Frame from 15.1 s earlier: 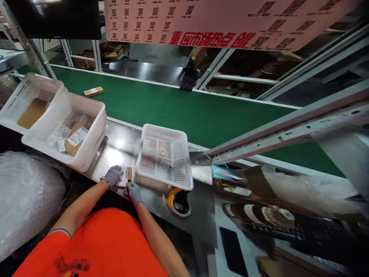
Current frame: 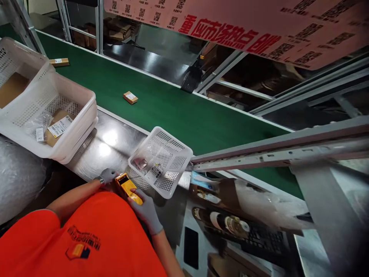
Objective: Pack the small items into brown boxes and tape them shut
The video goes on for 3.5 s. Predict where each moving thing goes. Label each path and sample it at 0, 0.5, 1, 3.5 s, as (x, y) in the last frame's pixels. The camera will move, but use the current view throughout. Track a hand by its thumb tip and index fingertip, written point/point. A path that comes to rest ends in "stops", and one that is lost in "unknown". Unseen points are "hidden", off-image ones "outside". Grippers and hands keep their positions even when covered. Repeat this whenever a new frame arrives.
small brown cardboard box: (114, 185) (120, 186) (127, 187) (125, 182)
yellow tape dispenser: (129, 189) (129, 189) (152, 223) (176, 219)
right hand: (129, 198)/(129, 192) (128, 198)/(129, 191) (152, 231)/(150, 223) unknown

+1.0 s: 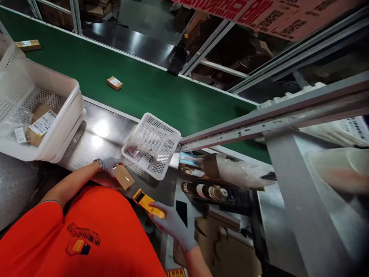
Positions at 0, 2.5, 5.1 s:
small brown cardboard box: (123, 176) (120, 171) (132, 175)
yellow tape dispenser: (149, 205) (170, 198) (170, 198)
small clear bag with reddish item: (133, 151) (133, 151) (148, 156)
left hand: (119, 174)/(123, 167) (118, 176)/(116, 160) (145, 158)/(145, 156)

